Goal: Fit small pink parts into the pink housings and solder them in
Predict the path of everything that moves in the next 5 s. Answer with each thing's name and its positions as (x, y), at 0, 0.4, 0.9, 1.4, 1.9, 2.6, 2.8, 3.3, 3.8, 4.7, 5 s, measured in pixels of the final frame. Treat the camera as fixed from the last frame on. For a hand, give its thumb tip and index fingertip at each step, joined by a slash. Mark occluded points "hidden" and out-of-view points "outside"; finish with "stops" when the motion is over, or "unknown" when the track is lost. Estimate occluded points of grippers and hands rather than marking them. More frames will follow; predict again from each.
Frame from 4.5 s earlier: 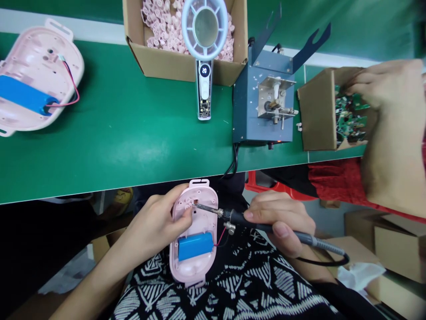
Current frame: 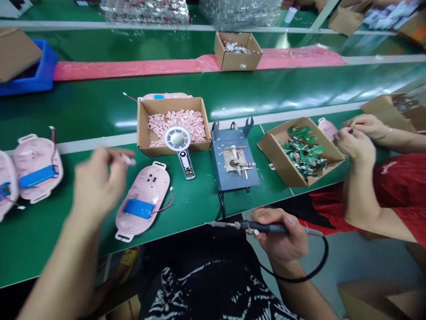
soldering iron: (263, 228) (240, 219) (246, 210) (251, 216) (245, 216) (245, 213) stops
small pink plastic part: (129, 161) (126, 178) hidden hidden hidden hidden hidden hidden hidden hidden hidden
small pink plastic part: hidden hidden hidden (131, 118) (155, 192) (164, 188) (163, 186) (157, 193) (157, 193) (158, 190) (160, 190)
left hand: (128, 172)/(125, 176) (122, 173)/(121, 174) (150, 141)/(147, 140) (124, 121)/(123, 118) (155, 195)/(153, 197) (164, 190)/(165, 187) (163, 190)/(159, 191) (157, 197)/(155, 194) (159, 199)/(156, 199) (158, 195)/(158, 193) (160, 193)/(156, 195)
right hand: (285, 217)/(260, 222) (262, 205)/(237, 213) (267, 200)/(245, 206) (273, 205)/(250, 211) (267, 204)/(244, 211) (267, 201)/(244, 208) (265, 200)/(242, 208) stops

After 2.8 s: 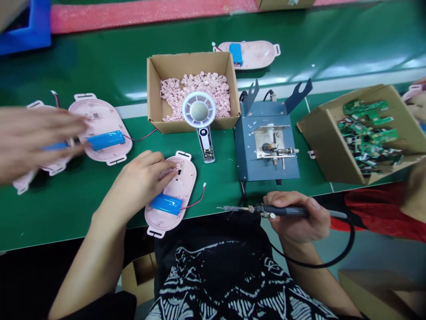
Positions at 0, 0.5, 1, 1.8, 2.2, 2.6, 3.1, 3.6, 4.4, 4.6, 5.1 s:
soldering iron: (278, 211) (275, 210) (275, 211) (273, 209) (273, 209) (273, 209) (272, 211) (297, 229) (330, 265) (291, 287) (280, 280)
pink housing with blue battery: (172, 194) (172, 194) (172, 194) (172, 194) (172, 194) (172, 194) (172, 192) (212, 270) (224, 282) (218, 276) (218, 275)
small pink plastic part: (178, 166) (171, 174) (171, 173) (172, 170) (174, 170) (175, 171) (174, 172) (206, 242) (221, 250) (213, 244) (213, 242)
left hand: (177, 171)/(174, 171) (171, 178)/(168, 174) (173, 180)/(169, 179) (172, 176)/(172, 173) (174, 174)/(169, 175) (174, 174)/(171, 175) (176, 169)/(173, 158) (201, 242)/(202, 221) (220, 251)/(228, 236) (214, 247)/(220, 231) (214, 247)/(218, 227)
right hand: (311, 199)/(277, 205) (308, 199)/(275, 205) (310, 202)/(275, 206) (308, 200)/(273, 204) (306, 201)/(272, 205) (305, 200)/(272, 204) (305, 199)/(272, 205) (289, 311)/(273, 287) outside/(324, 292) outside/(301, 287) (310, 296)/(275, 278)

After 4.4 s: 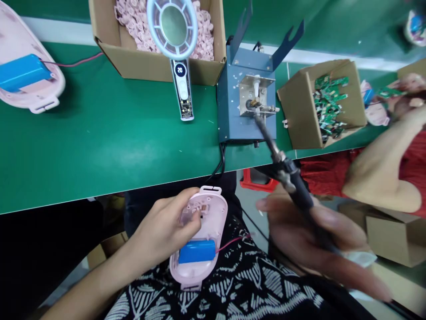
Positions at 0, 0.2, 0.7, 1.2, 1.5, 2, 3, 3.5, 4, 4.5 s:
soldering iron: (301, 194) (263, 223) (253, 221) (251, 218) (252, 218) (251, 216) (257, 211) (297, 186) (281, 182) (272, 175)
pink housing with blue battery: (198, 238) (192, 235) (192, 234) (192, 234) (192, 234) (192, 234) (191, 235) (174, 154) hidden hidden
pink housing with blue battery: (23, 58) (23, 58) (23, 58) (23, 58) (23, 58) (23, 58) (23, 58) (23, 58) outside (116, 138)
small pink plastic part: (196, 209) (188, 206) (188, 205) (187, 204) (188, 205) (188, 204) (185, 204) hidden hidden hidden
left hand: (195, 210)/(204, 195) (189, 207)/(196, 193) (189, 208)/(193, 191) (189, 208)/(195, 193) stops
right hand: (358, 259)/(296, 214) (318, 236)/(272, 220) (277, 229)/(248, 221) (272, 223)/(246, 217) (271, 222)/(246, 217) (271, 217)/(246, 212) (288, 213)/(261, 211) (337, 158)/(298, 154) (300, 172)/(283, 176) (297, 162)/(277, 170)

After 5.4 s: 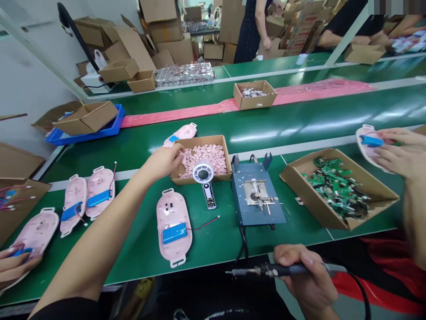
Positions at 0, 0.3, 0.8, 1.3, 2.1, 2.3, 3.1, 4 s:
soldering iron: (285, 270) (280, 271) (283, 272) (268, 271) (269, 267) (269, 267) (268, 266) (266, 263)
small pink plastic part: hidden hidden (174, 164) (160, 206) (166, 207) (163, 208) stops
left hand: (181, 155)/(182, 153) (180, 158)/(182, 159) (173, 168)/(170, 168) (162, 210)/(164, 206) (165, 207)/(168, 206) (163, 208)/(165, 206) (163, 211)/(160, 211) (162, 211)/(158, 213)
right hand: (304, 255)/(284, 265) (297, 255)/(278, 263) (303, 260)/(283, 270) (286, 254)/(267, 266) (287, 251)/(268, 261) (286, 252)/(267, 262) (285, 250)/(266, 260) (284, 248)/(266, 257)

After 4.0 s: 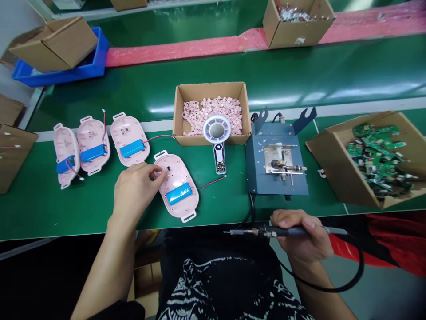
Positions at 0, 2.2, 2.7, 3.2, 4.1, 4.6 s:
soldering iron: (281, 232) (284, 296) (283, 294) (283, 292) (283, 290) (282, 289)
pink housing with blue battery: (177, 186) (221, 295) stops
small pink plastic part: (164, 171) (215, 253) stops
left hand: (164, 171)/(160, 173) (217, 258)/(228, 223) stops
right hand: (305, 220)/(284, 227) (313, 315)/(276, 298) unknown

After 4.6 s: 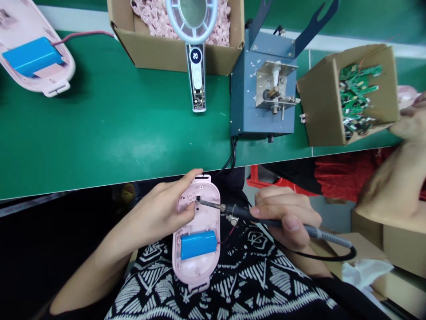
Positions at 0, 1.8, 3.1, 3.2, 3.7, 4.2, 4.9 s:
soldering iron: (258, 217) (308, 162) (294, 167) (294, 168) (286, 171) (282, 167) (276, 173)
pink housing with blue battery: (28, 43) (11, 42) (130, 123) stops
small pink plastic part: hidden hidden outside outside (126, 91) (128, 91) (131, 100)
left hand: (191, 204)/(204, 171) (41, 76)/(34, 64) outside outside (123, 92)/(125, 98) (124, 96)/(131, 93) (133, 95)/(124, 67)
right hand: (281, 220)/(253, 215) (360, 147)/(321, 159) (329, 152)/(302, 160) (327, 152)/(301, 161) (316, 156)/(290, 165) (315, 153)/(290, 159) (316, 159)/(287, 166)

